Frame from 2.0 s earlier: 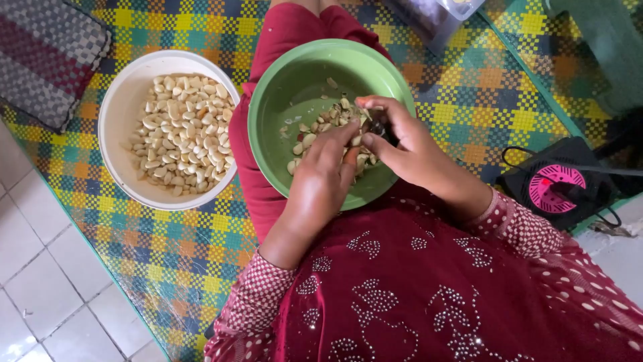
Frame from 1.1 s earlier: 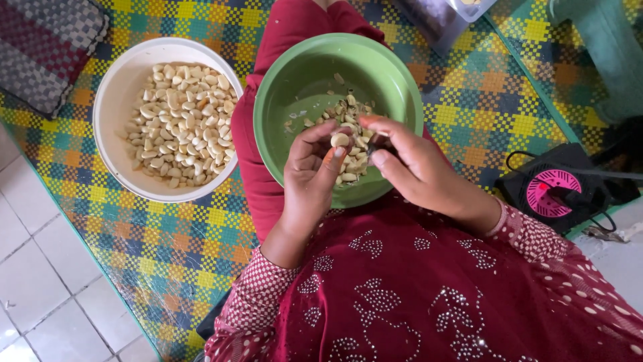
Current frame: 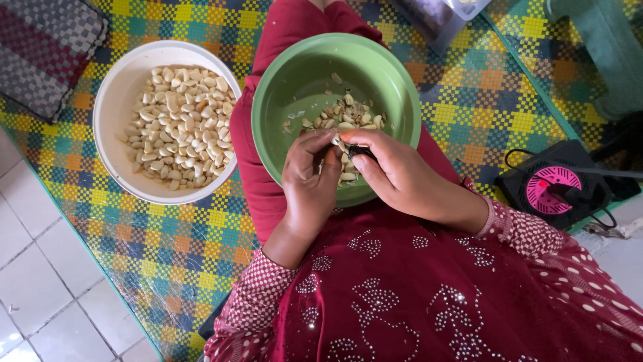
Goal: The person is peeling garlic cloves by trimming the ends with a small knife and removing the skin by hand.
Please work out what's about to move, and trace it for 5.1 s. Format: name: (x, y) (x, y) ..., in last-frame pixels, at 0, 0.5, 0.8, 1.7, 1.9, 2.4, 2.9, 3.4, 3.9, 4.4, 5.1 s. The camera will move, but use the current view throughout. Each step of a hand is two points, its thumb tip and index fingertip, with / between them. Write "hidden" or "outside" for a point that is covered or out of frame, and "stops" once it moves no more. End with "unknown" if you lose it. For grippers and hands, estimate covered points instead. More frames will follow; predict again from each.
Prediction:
small black-handled knife: (357, 151) (368, 141) (362, 154) (367, 140) (370, 132) (372, 125) (381, 124) (383, 122) (361, 153) (362, 151) (357, 146)
garlic clove: (339, 141) (331, 139) (336, 140) (340, 143) (254, 128) hidden hidden hidden hidden hidden hidden
left hand: (335, 148)/(329, 136) (332, 146)/(327, 132) (332, 149)/(328, 131) (338, 151)/(333, 134) (253, 140)/(249, 131) (293, 133)/(301, 112) (330, 145)/(336, 151) (335, 147)/(335, 123) (337, 148)/(327, 130) (337, 144)/(324, 131) (344, 149)/(331, 137)
right hand: (356, 158)/(345, 135) (363, 153)/(350, 130) (362, 162)/(347, 131) (371, 144)/(354, 123) (375, 138)/(361, 114) (382, 134)/(362, 111) (385, 135)/(374, 109) (390, 127)/(373, 104) (369, 157)/(350, 132) (371, 160)/(354, 129) (364, 154)/(351, 128)

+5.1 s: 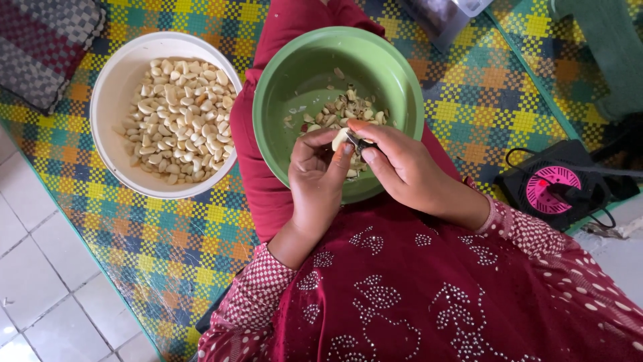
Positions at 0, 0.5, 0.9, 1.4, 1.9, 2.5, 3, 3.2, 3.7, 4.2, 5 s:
small black-handled knife: (360, 144) (385, 115) (384, 116) (383, 117) (391, 124) (376, 145) (375, 146) (372, 144) (377, 146) (380, 146) (378, 136)
garlic clove: (341, 139) (232, 127) hidden hidden hidden hidden hidden hidden hidden hidden hidden
garlic clove: hidden hidden hidden hidden (342, 124) (355, 133) (354, 134) (356, 136) (349, 132) (349, 132) (343, 146)
left hand: (347, 146)/(333, 135) (224, 149)/(222, 119) (325, 130)/(328, 134) (335, 140)/(337, 143) (339, 129)/(339, 121) (354, 139)/(350, 126) (354, 144)/(348, 132) (355, 145)/(348, 134) (353, 143)/(346, 125) (352, 143)/(341, 125) (346, 153)/(338, 141)
right hand: (367, 152)/(354, 126) (391, 124)/(374, 101) (386, 124)/(370, 100) (391, 121)/(374, 98) (398, 130)/(375, 103) (387, 151)/(367, 124) (382, 153)/(364, 128) (379, 151)/(364, 127) (386, 148)/(360, 129) (386, 152)/(368, 126) (383, 139)/(362, 121)

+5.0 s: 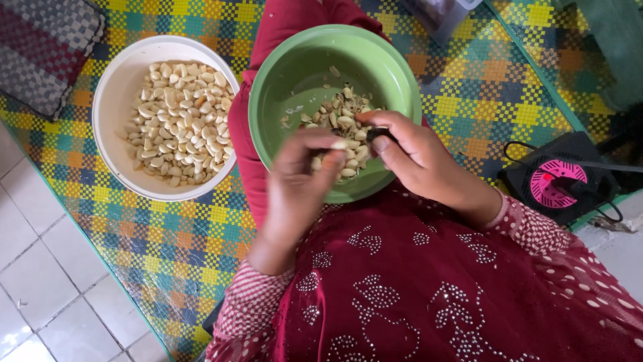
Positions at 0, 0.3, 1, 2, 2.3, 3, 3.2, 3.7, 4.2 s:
small black-handled knife: (375, 134) (382, 121) (382, 121) (389, 118) (387, 116) (385, 114) (385, 117) (392, 115) (389, 124)
left hand: (342, 152)/(333, 140) (184, 145)/(174, 120) (320, 132)/(327, 142) (338, 142)/(335, 111) (328, 139)/(337, 113) (238, 135)/(201, 101) (306, 146)/(315, 149) (310, 133)/(313, 134) (332, 136)/(333, 121)
right hand: (380, 137)/(358, 119) (390, 127)/(371, 105) (386, 125)/(369, 108) (396, 121)/(378, 101) (395, 122)/(375, 101) (391, 119)/(368, 100) (393, 119)/(372, 100) (400, 118)/(380, 99) (396, 130)/(373, 110)

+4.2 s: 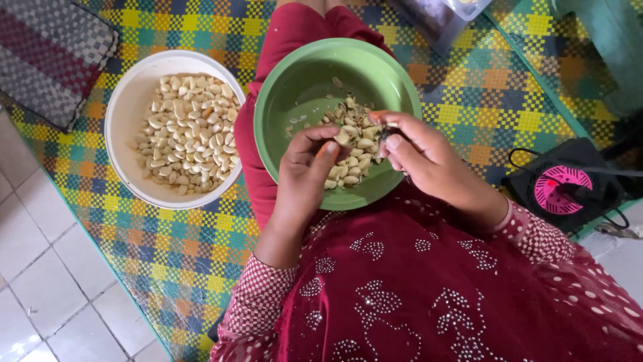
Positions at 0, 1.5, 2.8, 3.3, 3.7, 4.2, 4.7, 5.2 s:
small black-handled knife: (387, 133) (361, 154) (359, 153) (356, 153) (362, 159) (361, 161) (380, 138) (370, 147)
garlic clove: (341, 139) (350, 149) (338, 137) (337, 137) (340, 142) (345, 147) (328, 142) (330, 140)
left hand: (332, 145)/(333, 130) (350, 158)/(348, 132) (337, 148)/(334, 125) (336, 150)/(334, 128) (338, 153)/(336, 133) (341, 158)/(340, 136) (328, 146)/(312, 115) (327, 149)/(321, 132)
right hand: (393, 139)/(371, 120) (367, 158)/(347, 134) (365, 163)/(345, 130) (360, 159)/(341, 128) (370, 158)/(343, 134) (369, 161)/(344, 137) (386, 144)/(369, 100) (374, 153)/(351, 121)

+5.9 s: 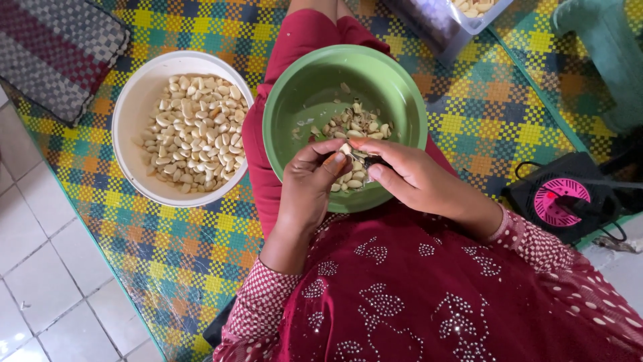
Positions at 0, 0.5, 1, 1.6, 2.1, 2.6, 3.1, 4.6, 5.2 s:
small black-handled knife: (370, 162) (375, 161) (371, 163) (383, 126) (383, 131) (392, 131) (388, 138) (393, 135) (391, 130)
garlic clove: (346, 149) (353, 158) (351, 164) hidden hidden hidden hidden hidden hidden
garlic clove: hidden hidden hidden hidden hidden hidden hidden (338, 137) (367, 147)
left hand: (342, 156)/(340, 142) (350, 163)/(347, 149) (347, 169)/(338, 152) (221, 138)/(214, 117) (324, 156)/(329, 157) (328, 141)/(329, 121) (322, 145)/(337, 134) (331, 145)/(338, 123) (366, 160)/(364, 137)
right hand: (374, 168)/(356, 141) (378, 166)/(356, 148) (375, 164)/(356, 156) (391, 136)/(375, 117) (389, 139)/(376, 122) (398, 136)/(384, 117) (394, 143)/(377, 119) (402, 133)/(383, 112) (377, 138)/(372, 101)

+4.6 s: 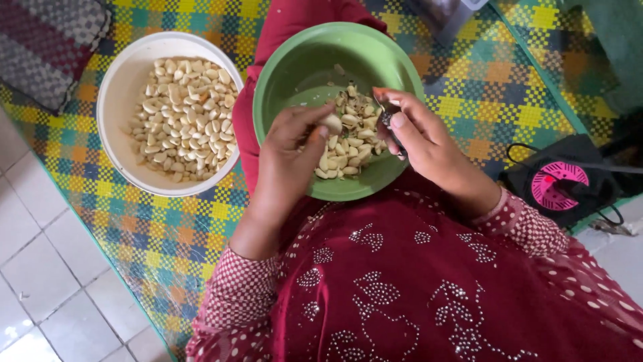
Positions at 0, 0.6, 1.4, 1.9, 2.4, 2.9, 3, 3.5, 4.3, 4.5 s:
small black-handled knife: (388, 120) (385, 114) (365, 144) (368, 138) (374, 143) (384, 123) (381, 126) (381, 112) (383, 118) (382, 117)
garlic clove: (331, 123) (360, 132) (346, 130) (346, 136) (345, 138) (342, 140) (335, 138) hidden hidden hidden
left hand: (323, 131)/(330, 107) (359, 146)/(358, 122) (350, 147)/(344, 122) (354, 151)/(344, 127) (350, 155)/(338, 124) (345, 154)/(336, 124) (337, 151)/(328, 123) (257, 149)/(268, 133) (302, 146)/(308, 148) (301, 144)/(306, 159)
right hand: (397, 117)/(377, 95) (371, 123)/(365, 83) (372, 154)/(354, 114) (373, 144)/(354, 118) (376, 147)/(356, 124) (392, 129)/(367, 108) (388, 132)/(364, 110) (387, 116)/(368, 93) (391, 122)/(373, 100) (389, 121)/(372, 100)

